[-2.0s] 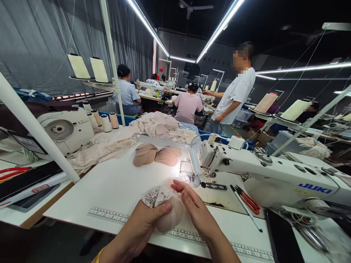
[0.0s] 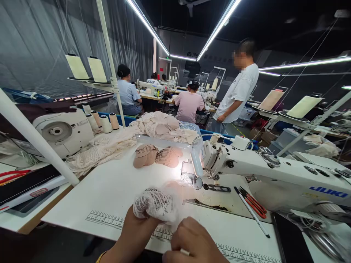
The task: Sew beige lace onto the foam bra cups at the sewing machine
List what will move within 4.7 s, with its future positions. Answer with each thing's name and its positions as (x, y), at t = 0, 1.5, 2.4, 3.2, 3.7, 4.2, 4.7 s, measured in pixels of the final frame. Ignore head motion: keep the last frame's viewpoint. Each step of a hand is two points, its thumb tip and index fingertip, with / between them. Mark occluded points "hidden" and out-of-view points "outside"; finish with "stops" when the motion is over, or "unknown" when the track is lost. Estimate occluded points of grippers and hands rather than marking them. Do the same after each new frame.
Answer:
foam bra cup with beige lace: (158, 205) hidden (165, 234) (166, 238) (167, 241) stops
black thread snips: (218, 188) (216, 187) (198, 253) (191, 240) stops
right hand: (169, 245)/(165, 252) (224, 194)/(218, 191) (201, 246)/(197, 260) (189, 237)/(194, 253) (191, 240)/(196, 257) (190, 236)/(192, 252) (188, 236)/(192, 251)

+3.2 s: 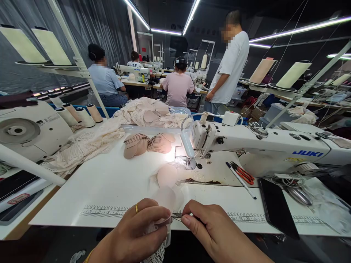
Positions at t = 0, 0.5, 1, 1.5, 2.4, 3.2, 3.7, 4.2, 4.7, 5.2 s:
foam bra cup with beige lace: (160, 220) (162, 222) (162, 222) (162, 223) (162, 223) (148, 207) (147, 203) (155, 202) (152, 205) (152, 205)
black thread snips: (184, 218) (184, 218) (184, 216) (184, 216) (183, 217) (225, 192) stops
right hand: (182, 215)/(188, 228) (184, 217)/(190, 230) (182, 214)/(187, 226) (181, 215)/(186, 226) (181, 215)/(189, 225) (166, 232)/(169, 211) (167, 174)/(168, 166) (174, 172)/(171, 171) (161, 198)/(171, 169) (162, 198)/(173, 169)

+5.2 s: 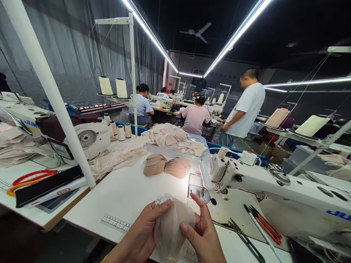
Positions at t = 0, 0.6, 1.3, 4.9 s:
foam bra cup with beige lace: (173, 226) (174, 223) (199, 225) (204, 206)
left hand: (173, 199)/(181, 205) (179, 194)/(180, 201) (186, 240)/(190, 249) unknown
right hand: (184, 220)/(190, 195) (187, 227)/(192, 194) (223, 205)/(214, 202) (215, 210)/(212, 216)

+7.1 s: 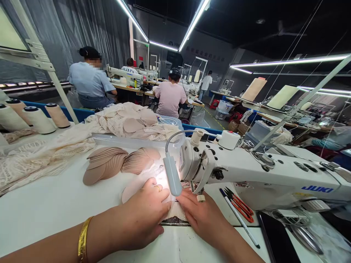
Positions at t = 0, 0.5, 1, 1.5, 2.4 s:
left hand: (162, 228)/(160, 219) (159, 213)/(164, 211) (161, 207)/(165, 206) stops
right hand: (188, 205)/(174, 198) (190, 203)/(178, 197) (189, 200)/(182, 198) (192, 196)/(186, 196) (191, 196)/(186, 194)

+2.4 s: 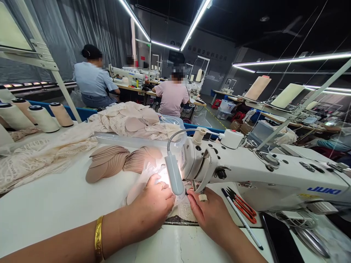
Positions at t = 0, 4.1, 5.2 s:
foam bra cup with beige lace: (180, 206) (61, 252) hidden
black thread snips: (232, 195) (207, 238) (214, 228)
left hand: (162, 208)/(166, 206) (86, 210)/(92, 201) (49, 220)/(76, 175)
right hand: (192, 195)/(188, 193) (208, 236)/(201, 229) (213, 237)/(211, 222)

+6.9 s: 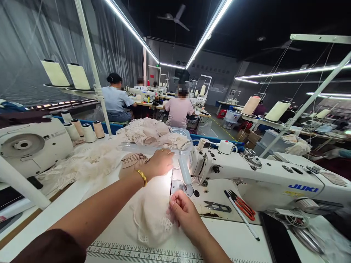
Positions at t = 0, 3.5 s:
beige lace piece: (154, 213) (182, 188)
left hand: (170, 164)/(172, 162) (183, 197)/(185, 202)
right hand: (168, 199)/(172, 205) (194, 203)/(189, 203)

